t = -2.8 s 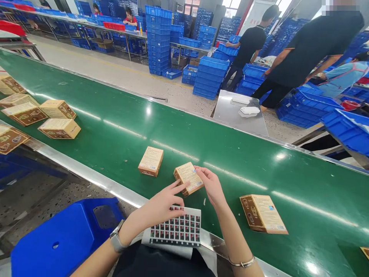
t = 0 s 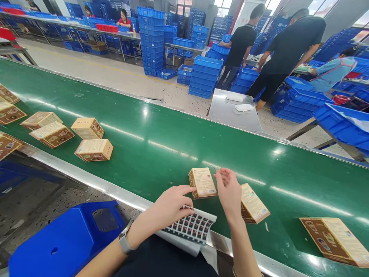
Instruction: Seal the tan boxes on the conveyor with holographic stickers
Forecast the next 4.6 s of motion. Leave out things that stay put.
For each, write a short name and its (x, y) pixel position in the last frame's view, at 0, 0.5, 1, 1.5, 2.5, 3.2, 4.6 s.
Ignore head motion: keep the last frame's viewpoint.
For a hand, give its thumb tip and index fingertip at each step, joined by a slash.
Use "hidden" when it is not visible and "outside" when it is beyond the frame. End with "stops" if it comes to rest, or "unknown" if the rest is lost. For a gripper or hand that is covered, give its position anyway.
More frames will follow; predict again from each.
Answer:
holographic sticker sheet: (189, 225) (183, 225) (179, 224) (132, 182) (189, 249) (202, 239) (174, 236)
tan printed box: (94, 150) (94, 150) (94, 150) (119, 161) (207, 198) (316, 256) (316, 256)
tan printed box: (88, 129) (88, 129) (88, 129) (88, 129) (88, 129) (88, 129) (156, 175)
left hand: (194, 211)/(192, 213) (179, 202)/(178, 207) (175, 198)/(173, 202) (128, 168)/(124, 175) (193, 242)/(191, 245) (201, 218)/(199, 223) (173, 221)/(172, 223)
right hand: (217, 172)/(219, 170) (194, 202)/(190, 200) (201, 209)/(197, 210) (216, 203)/(215, 200) (215, 191)/(213, 195) (226, 199)/(222, 193) (193, 164)/(204, 150)

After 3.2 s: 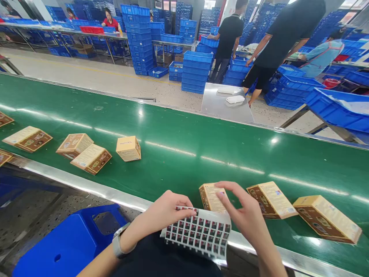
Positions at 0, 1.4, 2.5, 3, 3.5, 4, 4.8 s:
holographic sticker sheet: (197, 232) (170, 233) (182, 229) (187, 224) (181, 223) (177, 236) (192, 239)
tan printed box: (129, 148) (151, 174) (181, 171) (296, 203) stops
left hand: (195, 212)/(194, 217) (168, 219)/(167, 220) (183, 207)/(181, 209) (186, 204)/(186, 205) (179, 203)/(178, 212) (168, 216)/(169, 218) (188, 223)/(188, 227)
right hand: (217, 192)/(214, 186) (186, 161)/(196, 146) (192, 165)/(195, 165) (191, 198)/(187, 191) (190, 204)/(182, 205) (184, 170)/(186, 165) (198, 174)/(202, 175)

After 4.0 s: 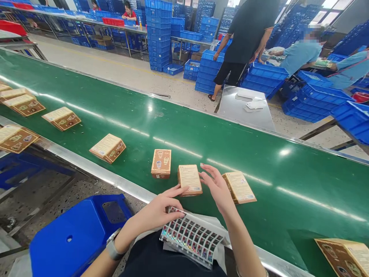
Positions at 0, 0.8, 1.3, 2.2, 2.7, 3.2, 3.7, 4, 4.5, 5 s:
holographic sticker sheet: (191, 237) (207, 243) (213, 251) (208, 237) (216, 226) (223, 233) (229, 232) (221, 232) (194, 236) (201, 240)
tan printed box: (161, 163) (161, 163) (186, 174) (216, 173) (229, 175) (242, 180) (342, 231) stops
left hand: (183, 215)/(183, 217) (203, 226)/(202, 229) (200, 239)/(201, 240) (203, 207)/(200, 218) (220, 202)/(214, 208) (230, 209)/(224, 215) (232, 206)/(223, 216) (219, 209)/(214, 220) (188, 211)/(190, 218) (194, 219)/(199, 220)
right hand: (203, 171)/(203, 166) (215, 177)/(218, 178) (198, 192)/(189, 154) (212, 211)/(205, 210) (234, 167)/(230, 167) (243, 174)/(241, 175) (254, 176)/(252, 170) (222, 207)/(218, 205) (222, 193)/(219, 189) (212, 178)/(208, 181)

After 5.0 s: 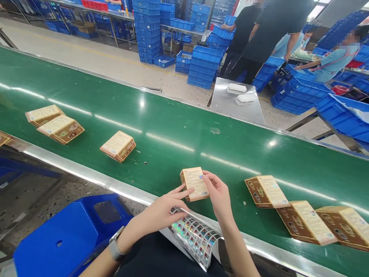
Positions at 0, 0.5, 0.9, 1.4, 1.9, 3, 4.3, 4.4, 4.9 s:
holographic sticker sheet: (195, 237) (205, 241) (197, 229) (184, 216) (169, 216) (184, 212) (195, 228) (191, 228) (153, 214)
tan printed box: (61, 129) (61, 129) (61, 129) (61, 129) (61, 129) (61, 129) (61, 129) (61, 129) (158, 171)
left hand: (188, 217)/(193, 217) (199, 221)/(202, 222) (190, 205)/(186, 216) (175, 198)/(175, 201) (157, 201)/(162, 203) (168, 187)/(165, 193) (203, 206)/(201, 210) (195, 202)/(193, 208) (158, 196)/(156, 201)
right hand: (204, 174)/(201, 177) (217, 178)/(223, 175) (196, 204)/(193, 200) (193, 197)/(192, 199) (179, 157)/(179, 158) (204, 197)/(201, 182) (222, 210)/(216, 209) (217, 211)/(212, 212) (194, 170)/(191, 168)

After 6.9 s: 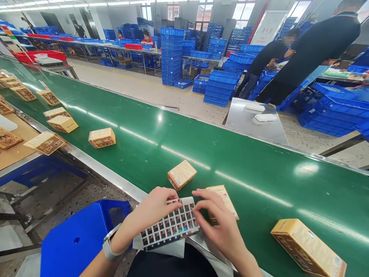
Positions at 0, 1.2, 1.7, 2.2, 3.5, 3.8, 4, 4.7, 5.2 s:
holographic sticker sheet: (169, 225) (164, 218) (181, 223) (204, 229) (201, 219) (199, 215) (200, 219) (196, 220) (189, 227)
tan printed box: (222, 203) (222, 203) (276, 223) (346, 248) hidden outside outside (308, 216) (299, 218)
left hand: (181, 202)/(178, 207) (200, 228)/(199, 222) unknown
right hand: (197, 207)/(194, 209) (202, 180)/(207, 182) unknown

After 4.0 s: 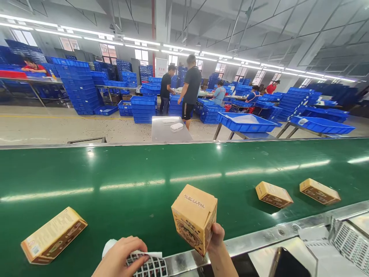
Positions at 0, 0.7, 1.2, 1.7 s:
holographic sticker sheet: (147, 265) (138, 274) outside outside
tan printed box: (194, 219) (167, 212) (151, 225) (156, 234)
left hand: (148, 254)/(145, 260) (142, 254)/(141, 255) (147, 246)/(144, 228) (150, 269)/(149, 226)
right hand: (215, 224)/(188, 198) (168, 226)/(178, 199) (159, 244)/(164, 207) (166, 255)/(166, 214)

